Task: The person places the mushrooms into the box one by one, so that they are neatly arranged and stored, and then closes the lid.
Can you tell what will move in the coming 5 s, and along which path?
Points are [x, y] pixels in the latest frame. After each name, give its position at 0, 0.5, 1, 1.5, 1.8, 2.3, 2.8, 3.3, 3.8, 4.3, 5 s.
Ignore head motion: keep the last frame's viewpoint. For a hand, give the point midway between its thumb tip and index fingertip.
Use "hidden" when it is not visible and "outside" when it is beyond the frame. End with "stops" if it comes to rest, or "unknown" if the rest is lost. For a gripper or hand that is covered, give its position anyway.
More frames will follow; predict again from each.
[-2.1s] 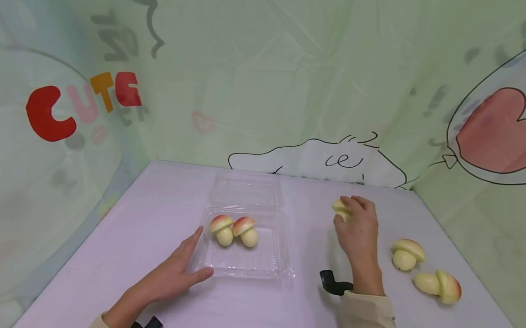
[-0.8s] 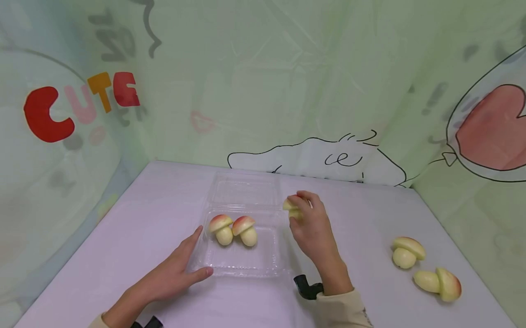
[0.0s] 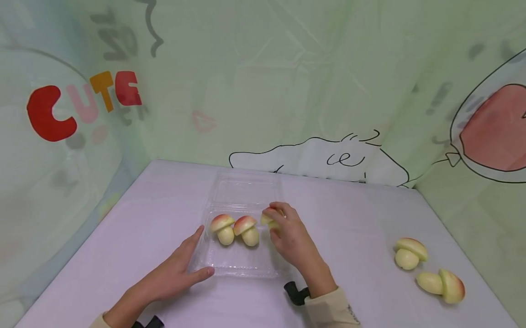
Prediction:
cream toy mushroom with red-tipped cap: [270, 220] [265, 227] [263, 228] [263, 229] [263, 230] [271, 230] stops
right hand: [280, 221] [277, 226] [276, 230] [275, 229] [276, 228] [279, 224] [293, 211] [308, 205] [322, 203] [343, 201] [360, 202]

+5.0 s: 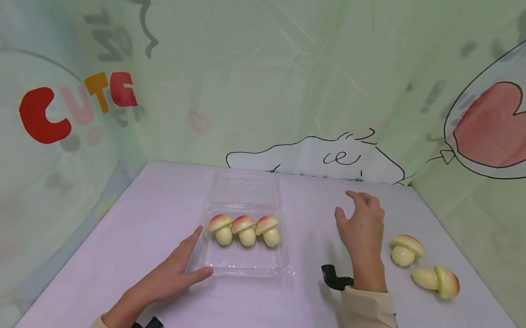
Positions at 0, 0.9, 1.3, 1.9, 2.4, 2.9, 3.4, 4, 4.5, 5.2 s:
cream toy mushroom with red-tipped cap: [406, 251] [406, 251] hidden hidden hidden [397, 240] [397, 237] [394, 225] [390, 219] [377, 213]
right hand: [356, 200] [386, 208] [400, 216] [408, 227] [407, 234] [408, 236] [409, 234] [407, 222] [404, 215] [390, 209]

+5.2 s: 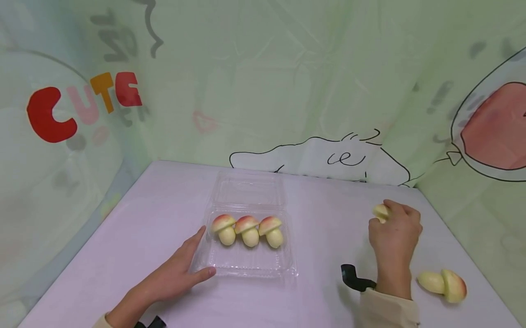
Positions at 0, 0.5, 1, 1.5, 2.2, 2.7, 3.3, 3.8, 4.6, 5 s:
cream toy mushroom with red-tipped cap: [382, 215] [367, 211] [349, 208] [327, 208] [303, 211] [269, 222] [240, 240] [235, 248] stops
right hand: [395, 211] [377, 207] [359, 205] [336, 205] [312, 209] [279, 221] [252, 240] [245, 247] stops

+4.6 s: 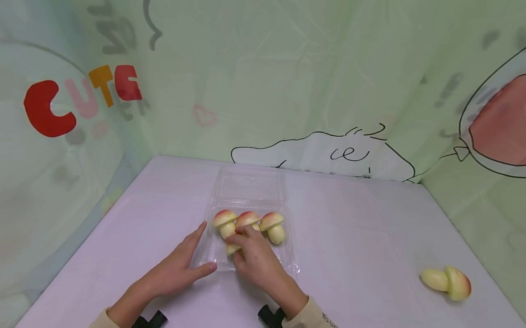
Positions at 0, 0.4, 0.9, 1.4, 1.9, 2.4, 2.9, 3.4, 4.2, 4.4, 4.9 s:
right hand: [246, 246] [245, 247] [258, 229] [291, 214] [326, 208] [370, 202] [423, 208] [451, 225] [467, 268] [462, 273] [461, 269]

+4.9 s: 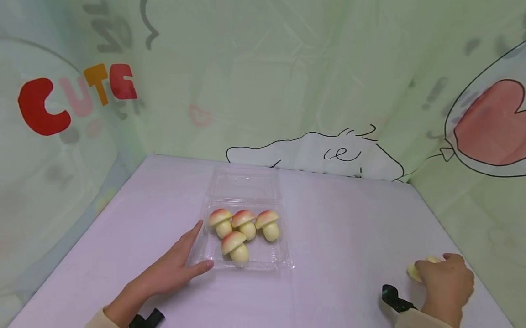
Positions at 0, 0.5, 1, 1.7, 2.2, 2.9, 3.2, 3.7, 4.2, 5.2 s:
cream toy mushroom with red-tipped cap: [424, 270] [423, 264] [421, 256] [419, 242] [409, 232] [387, 219] [377, 215] [351, 210] [326, 210] [262, 233]
right hand: [446, 263] [437, 258] [436, 252] [433, 238] [424, 226] [400, 213] [389, 211] [362, 207] [333, 208] [274, 234]

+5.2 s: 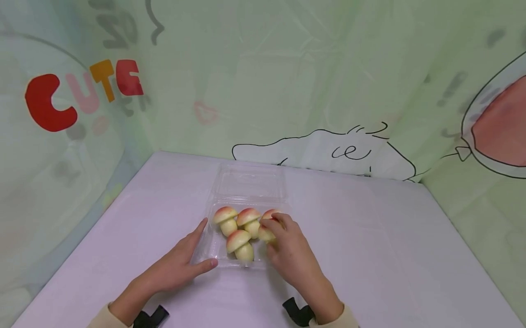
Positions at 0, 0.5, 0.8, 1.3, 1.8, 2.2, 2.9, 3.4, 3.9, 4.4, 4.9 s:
cream toy mushroom with red-tipped cap: [267, 233] [261, 241] [261, 243] [262, 243] [262, 244] [266, 246] stops
right hand: [280, 234] [274, 241] [275, 241] [275, 240] [275, 244] [277, 238] [308, 200] [307, 196] [301, 198] stops

